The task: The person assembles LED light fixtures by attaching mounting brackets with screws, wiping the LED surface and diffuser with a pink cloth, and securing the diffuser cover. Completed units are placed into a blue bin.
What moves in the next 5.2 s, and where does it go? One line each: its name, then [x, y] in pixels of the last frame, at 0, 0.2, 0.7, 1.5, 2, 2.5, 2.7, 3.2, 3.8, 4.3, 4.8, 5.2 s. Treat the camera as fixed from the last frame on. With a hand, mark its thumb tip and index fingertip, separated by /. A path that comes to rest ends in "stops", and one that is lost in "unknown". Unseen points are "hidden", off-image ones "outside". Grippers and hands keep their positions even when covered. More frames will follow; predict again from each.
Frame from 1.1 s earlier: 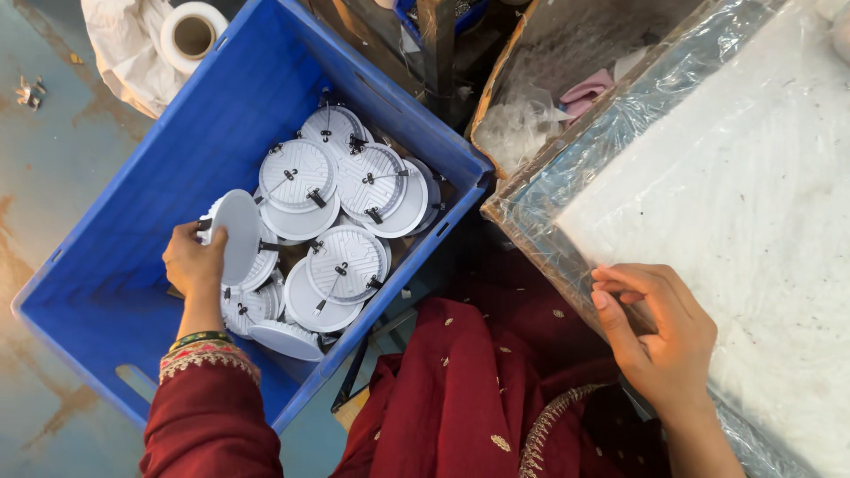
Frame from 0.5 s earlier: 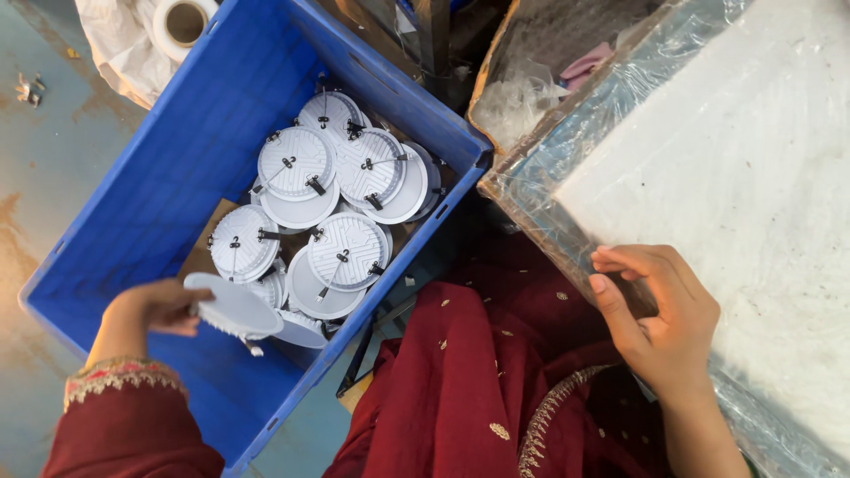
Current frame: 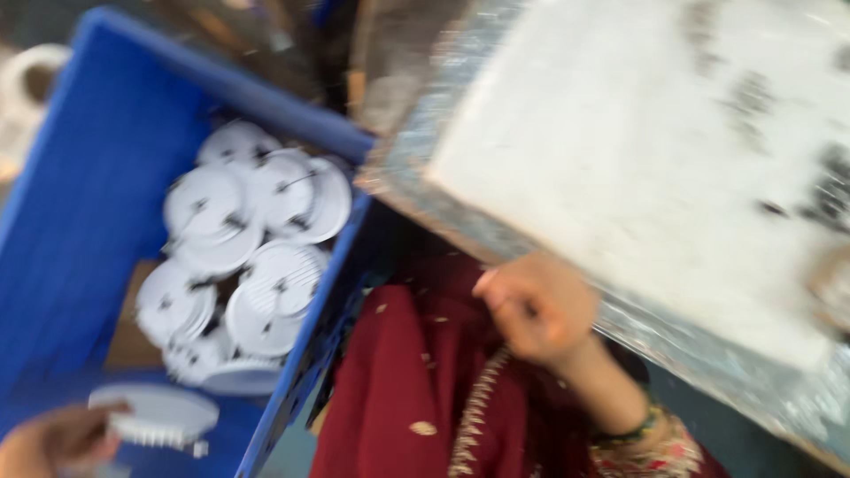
round white LED light fixture: [155, 413] [166, 392] [196, 334] hidden hidden hidden hidden hidden hidden hidden hidden hidden
pink cloth: hidden outside outside outside outside [660, 457] [640, 446] [604, 435] [660, 432] [647, 395] [644, 423] [683, 443]
left hand: [130, 393]/[132, 404] [182, 344]/[175, 352] [197, 294]/[182, 294] [522, 256]/[521, 236] [614, 297]/[623, 274] [820, 423]/[842, 381] outside/[836, 452] outside outside/[790, 416] outside/[754, 403] outside outside
right hand: [493, 283]/[494, 286] [484, 362]/[489, 363] [575, 296]/[582, 292] [634, 444]/[614, 410] outside outside outside/[749, 431] [728, 420]/[690, 374] outside/[756, 423] [683, 413]/[667, 363] [732, 450]/[707, 413] [759, 475]/[723, 453]

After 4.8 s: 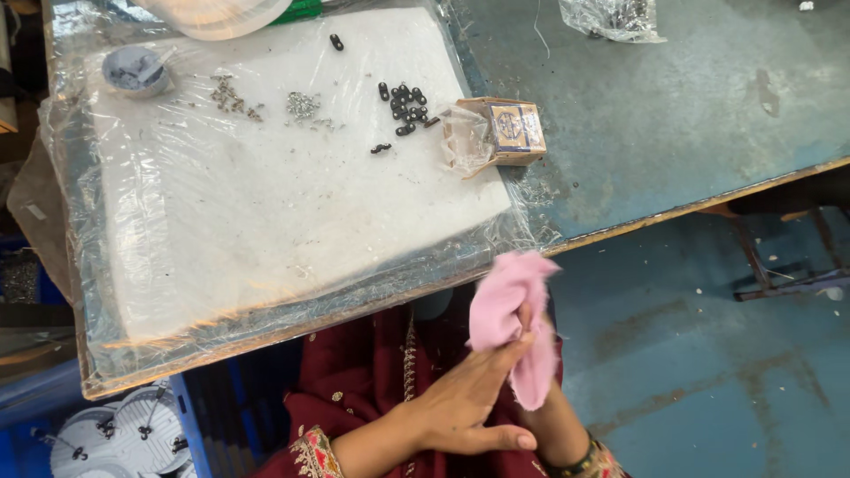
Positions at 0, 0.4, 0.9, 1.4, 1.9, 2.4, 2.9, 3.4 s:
pink cloth: [513, 319] [531, 310] [531, 310] [548, 335] [611, 297] [538, 312] [520, 316] [619, 218]
left hand: [525, 445]/[522, 336] [548, 440]/[542, 340] [552, 436]/[505, 379] [542, 444]/[499, 392] [544, 400]/[566, 314] [546, 403]/[548, 289] [498, 308]/[525, 279] [510, 355]/[529, 303]
right hand: [535, 289]/[514, 278] [545, 292]/[522, 298] [558, 306]/[535, 296] [546, 316]/[535, 318] [623, 306]/[594, 283] [507, 337]/[482, 309] [507, 333]/[514, 302] [631, 226]/[629, 195]

